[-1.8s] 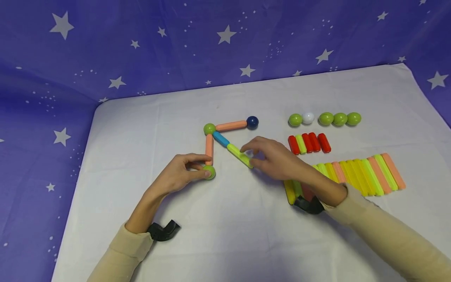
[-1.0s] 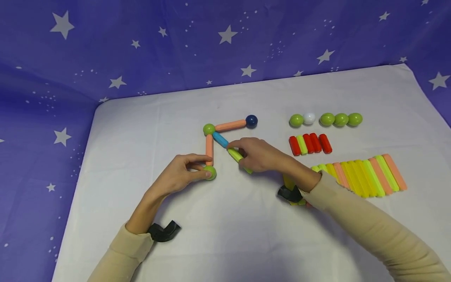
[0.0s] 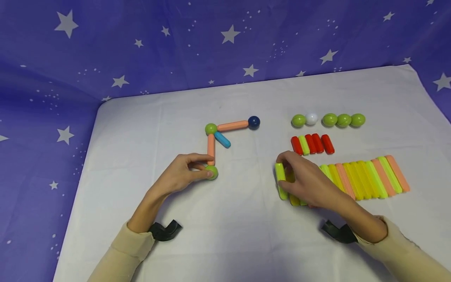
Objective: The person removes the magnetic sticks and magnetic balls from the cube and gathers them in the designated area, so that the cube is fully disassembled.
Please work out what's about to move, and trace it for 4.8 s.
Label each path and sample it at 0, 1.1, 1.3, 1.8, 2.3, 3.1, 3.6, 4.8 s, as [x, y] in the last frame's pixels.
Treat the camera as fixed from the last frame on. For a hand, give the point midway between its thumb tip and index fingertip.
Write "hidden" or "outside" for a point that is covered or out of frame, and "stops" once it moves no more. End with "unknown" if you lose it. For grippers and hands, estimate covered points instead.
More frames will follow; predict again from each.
short blue magnetic stick: [223, 139] [222, 140] [221, 140] [222, 144] [261, 144] [284, 147] [290, 144] [292, 149]
green magnetic ball: [211, 172] [211, 172] [211, 172] [211, 172] [211, 172] [211, 172] [211, 172] [230, 187]
green magnetic ball: [211, 129] [211, 129] [211, 129] [211, 129] [211, 129] [211, 129] [211, 129] [213, 143]
long salmon-pink magnetic stick: [211, 150] [211, 150] [211, 150] [211, 150] [211, 150] [211, 150] [211, 150] [221, 164]
left hand: [211, 168] [212, 168] [212, 168] [212, 168] [212, 168] [212, 168] [212, 168] [218, 158]
right hand: [277, 175] [222, 141] [217, 139] [219, 143] [256, 143] [283, 146] [286, 143] [232, 192]

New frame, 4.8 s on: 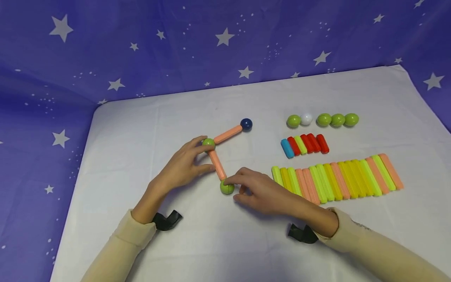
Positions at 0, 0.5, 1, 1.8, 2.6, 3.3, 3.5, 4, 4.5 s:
green magnetic ball: [227, 187] [243, 183] [254, 175] [277, 122] stops
green magnetic ball: [209, 144] [200, 162] [205, 171] [205, 170] [205, 171] [205, 173] stops
long salmon-pink magnetic stick: [218, 165] [221, 171] [229, 174] [229, 172] [229, 172] [229, 172] [230, 176] [228, 183] [240, 184]
long salmon-pink magnetic stick: [228, 135] [211, 141] [209, 148] stops
navy blue magnetic ball: [246, 125] [220, 123] [212, 129] stops
left hand: [214, 159] [207, 167] [210, 174] [210, 174] [210, 174] [210, 176] stops
right hand: [228, 192] [237, 188] [247, 179] [274, 121] [276, 121] [238, 166] [229, 181] [222, 183] [233, 185]

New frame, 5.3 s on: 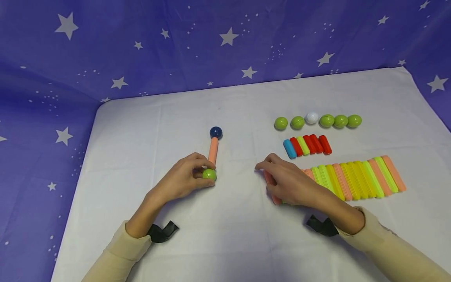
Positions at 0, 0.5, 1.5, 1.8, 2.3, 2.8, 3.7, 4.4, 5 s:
green magnetic ball: [209, 175] [213, 178] [231, 180] [235, 179] [242, 176] [254, 143] [267, 125] stops
long salmon-pink magnetic stick: [214, 153] [213, 155] [213, 165] [214, 168] [217, 170] [219, 170] [219, 170] [219, 170] [220, 174]
navy blue magnetic ball: [216, 133] [212, 135] [195, 152] [193, 161] [194, 166] [195, 167] [194, 167] [196, 168] [198, 170]
left hand: [213, 178] [216, 175] [213, 166] [202, 163] [201, 169] [202, 171] stops
right hand: [261, 180] [258, 178] [227, 182] [231, 182] [236, 179] [250, 144] [264, 122] [236, 149] [216, 174]

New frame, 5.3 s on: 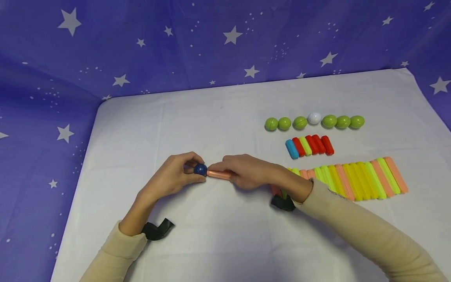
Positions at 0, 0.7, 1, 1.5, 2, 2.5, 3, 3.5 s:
long salmon-pink magnetic stick: [223, 175] [236, 175] [249, 176] [263, 180] [268, 182] stops
navy blue magnetic ball: [200, 170] [200, 170] [200, 170] [201, 169] [201, 169] [202, 168] [243, 123] [259, 121]
left hand: [203, 173] [203, 173] [203, 173] [203, 173] [203, 172] [206, 170] [245, 124] [260, 119]
right hand: [217, 175] [230, 172] [243, 174] [258, 176] [262, 173] [261, 176] [265, 175] [264, 184]

